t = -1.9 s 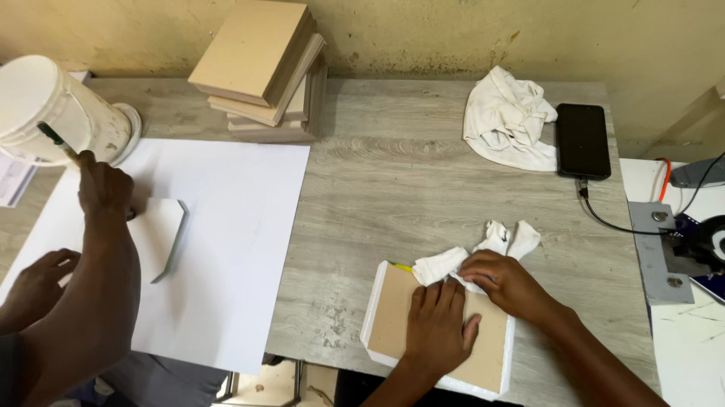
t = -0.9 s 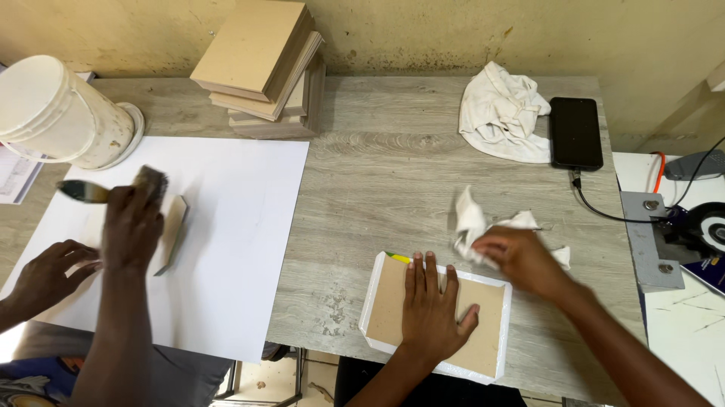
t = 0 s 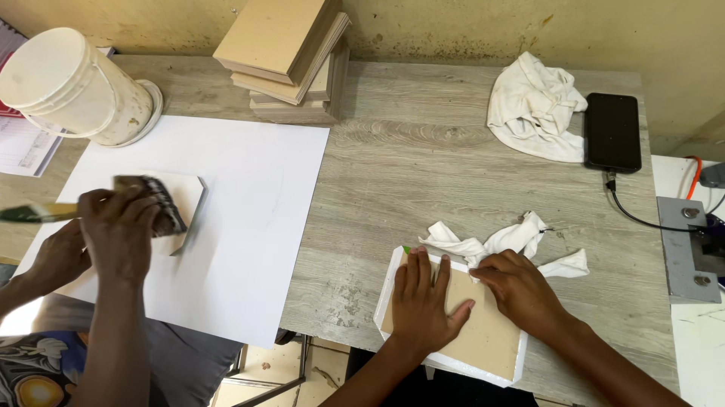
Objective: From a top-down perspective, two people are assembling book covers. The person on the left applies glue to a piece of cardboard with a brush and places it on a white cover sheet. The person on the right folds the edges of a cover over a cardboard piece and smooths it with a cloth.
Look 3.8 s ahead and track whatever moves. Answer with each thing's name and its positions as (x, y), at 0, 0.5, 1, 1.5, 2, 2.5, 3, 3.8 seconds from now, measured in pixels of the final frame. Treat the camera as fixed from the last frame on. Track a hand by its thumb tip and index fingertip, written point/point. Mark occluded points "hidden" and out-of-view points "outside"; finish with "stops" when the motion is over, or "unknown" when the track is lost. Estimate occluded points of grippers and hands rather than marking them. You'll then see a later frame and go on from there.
cardboard book cover with folded white edges: (453, 315) (452, 309) (455, 311) (455, 310) (455, 311) (455, 309) (456, 313) (445, 329)
narrow white cloth rag: (501, 244) (441, 220) (491, 236) (476, 231) (506, 240) (446, 223) (540, 246) (592, 240)
left hand: (472, 301)/(445, 257) (463, 296)/(440, 271) (461, 293)/(434, 276) (456, 292)/(434, 278) (463, 293)/(440, 254) (452, 285)/(436, 275) (450, 291)/(435, 283) (416, 370)/(416, 363)
right hand: (484, 282)/(470, 274) (429, 250)/(426, 254) (492, 267)/(478, 279) (459, 255)/(459, 269) (502, 269)/(498, 282) (431, 244)/(428, 250) (529, 273)/(526, 274) (497, 317)/(506, 311)

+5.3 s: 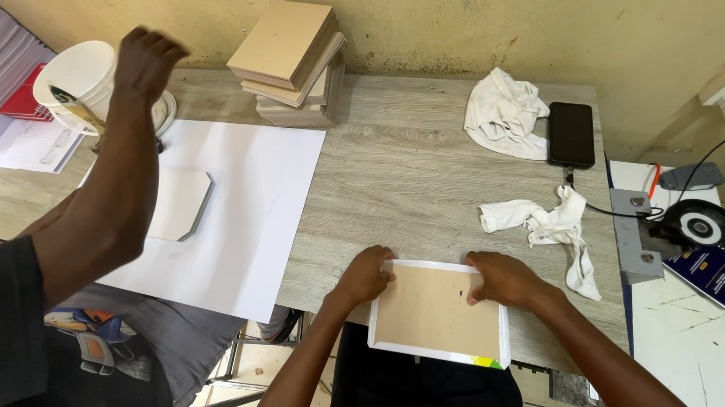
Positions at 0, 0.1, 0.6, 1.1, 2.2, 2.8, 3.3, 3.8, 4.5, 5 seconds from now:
cardboard book cover with folded white edges: (437, 312) (438, 304) (439, 279) (442, 279) stops
narrow white cloth rag: (552, 226) (552, 226) (552, 226) (552, 226) (536, 219) (510, 214) (530, 209) (523, 202) stops
left hand: (392, 275)/(393, 262) (392, 267)/(394, 254) (397, 244)/(402, 230) (412, 255)/(414, 230) (450, 264)/(452, 241) (451, 257)/(443, 248) (451, 262)/(442, 242) (451, 260)/(441, 238) (458, 264)/(438, 240) (454, 265)/(423, 239)
right hand: (472, 306)/(468, 268) (470, 297)/(469, 262) (470, 271)/(472, 242) (470, 269)/(468, 238) (461, 221)/(456, 218) (453, 239)/(447, 246) (463, 244)/(459, 240) (491, 253)/(486, 248) (462, 247)/(461, 250) (453, 240)/(454, 247)

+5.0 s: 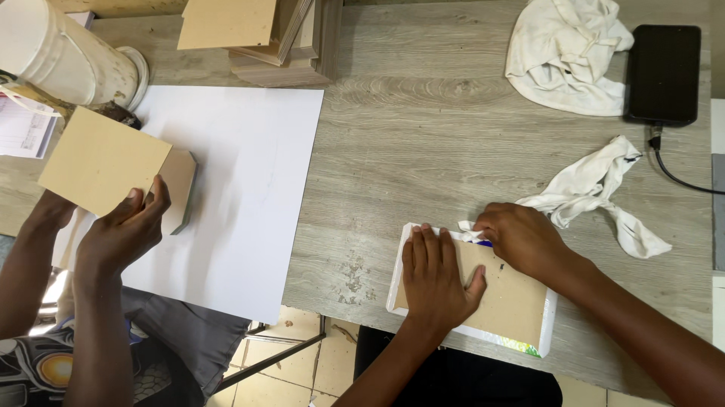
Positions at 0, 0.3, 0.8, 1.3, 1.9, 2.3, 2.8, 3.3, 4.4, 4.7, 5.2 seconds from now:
cardboard book cover with folded white edges: (473, 288) (472, 285) (471, 288) (469, 284) (486, 318) (500, 386) outside outside outside outside outside
narrow white cloth rag: (578, 194) (503, 198) (611, 213) (646, 201) stops
left hand: (484, 270)/(445, 235) (469, 261)/(444, 241) (465, 262)/(438, 242) (454, 263)/(441, 247) (405, 307)/(358, 277) (428, 355)/(435, 334) outside outside (485, 397)/outside (489, 398)/outside (317, 399)/(435, 385)
right hand: (483, 231)/(484, 239) (415, 216)/(414, 221) (542, 246)/(539, 255) (520, 218)/(515, 205) (494, 254)/(527, 285) (524, 301)/(536, 342) outside/(472, 393) (484, 400)/(485, 395) outside (490, 399)/outside (588, 365)/outside

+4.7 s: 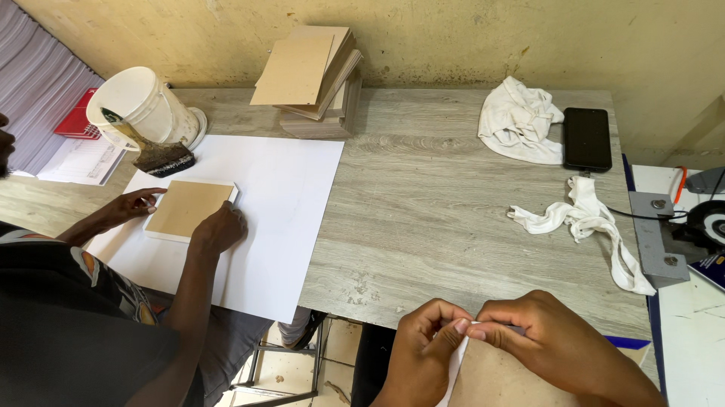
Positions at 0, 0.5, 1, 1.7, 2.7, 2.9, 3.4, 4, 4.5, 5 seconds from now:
cardboard book cover with folded white edges: (515, 375) (501, 351) (466, 341) (454, 360) (421, 371) (424, 367) (419, 369) (418, 368) (432, 341) (425, 326)
left hand: (468, 318)/(472, 328) (346, 320)/(431, 316) (428, 328)/(439, 317) (453, 332)/(450, 339) (431, 297)/(428, 318) (436, 302)/(429, 319) (432, 303)/(428, 324) (427, 300)/(416, 319) (405, 277)/(404, 304) (372, 260)/(365, 290)
right hand: (470, 330)/(489, 350) (527, 282)/(560, 316) (491, 318)/(481, 264) (471, 328)/(469, 335) (446, 320)/(431, 299) (438, 307)/(442, 316) (440, 306)/(446, 314) (441, 305)/(442, 304) (456, 269)/(454, 247) (488, 274)/(494, 300)

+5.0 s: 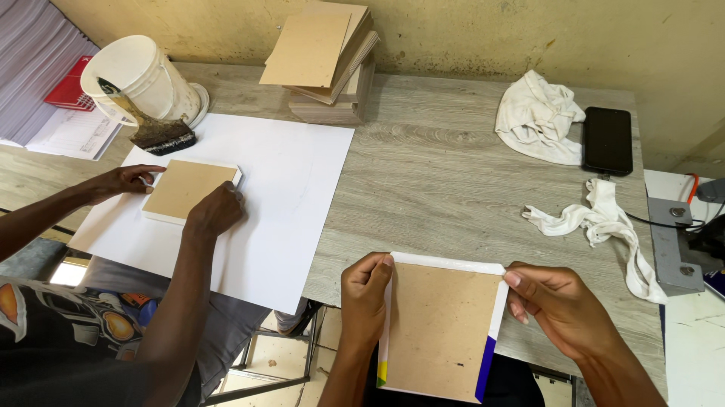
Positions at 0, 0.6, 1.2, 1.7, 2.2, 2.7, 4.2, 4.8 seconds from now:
cardboard book cover with folded white edges: (441, 328) (452, 298) (455, 289) (455, 282) (418, 298) stops
narrow white cloth rag: (598, 219) (598, 219) (598, 219) (598, 219) (598, 219) (503, 212) (512, 223) (562, 236)
left hand: (387, 256)/(379, 287) (423, 256)/(426, 237) (436, 256)/(441, 230) (444, 245)/(446, 219) (438, 279)/(460, 255) (427, 285)/(446, 265) (425, 278)/(439, 265) (360, 301)/(344, 283)
right hand: (508, 277)/(513, 304) (490, 244)/(484, 234) (463, 251)/(478, 226) (447, 248)/(462, 223) (485, 275)/(488, 257) (427, 239)/(427, 241) (458, 269)/(470, 277) (553, 272)/(555, 280)

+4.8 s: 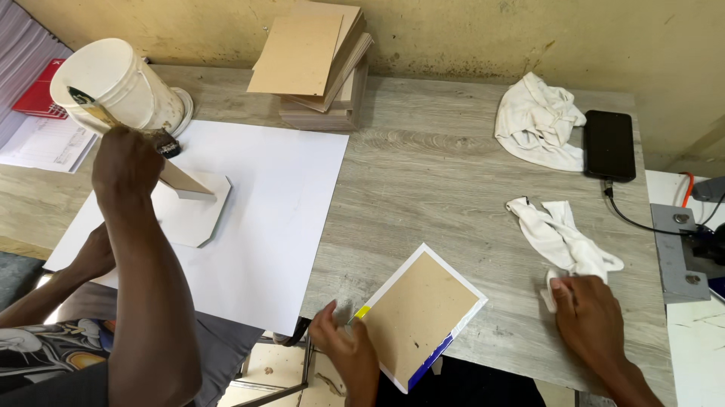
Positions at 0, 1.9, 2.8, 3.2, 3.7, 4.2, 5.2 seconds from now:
cardboard book cover with folded white edges: (416, 317) (458, 387) (450, 390) (448, 384) (454, 403) (460, 403) (467, 406)
narrow white cloth rag: (563, 246) (582, 260) stops
left hand: (359, 322)/(342, 303) (102, 221)/(112, 223) (69, 217)/(78, 220) (75, 217)/(85, 218) (151, 254)/(180, 236) (394, 401)/(372, 382) (412, 401)/(390, 402)
right hand: (556, 287)/(558, 292) (514, 347)/(530, 388) (513, 325)/(486, 348) (494, 322)/(484, 339) (498, 322)/(480, 341) (506, 317)/(488, 338) (502, 313)/(490, 341)

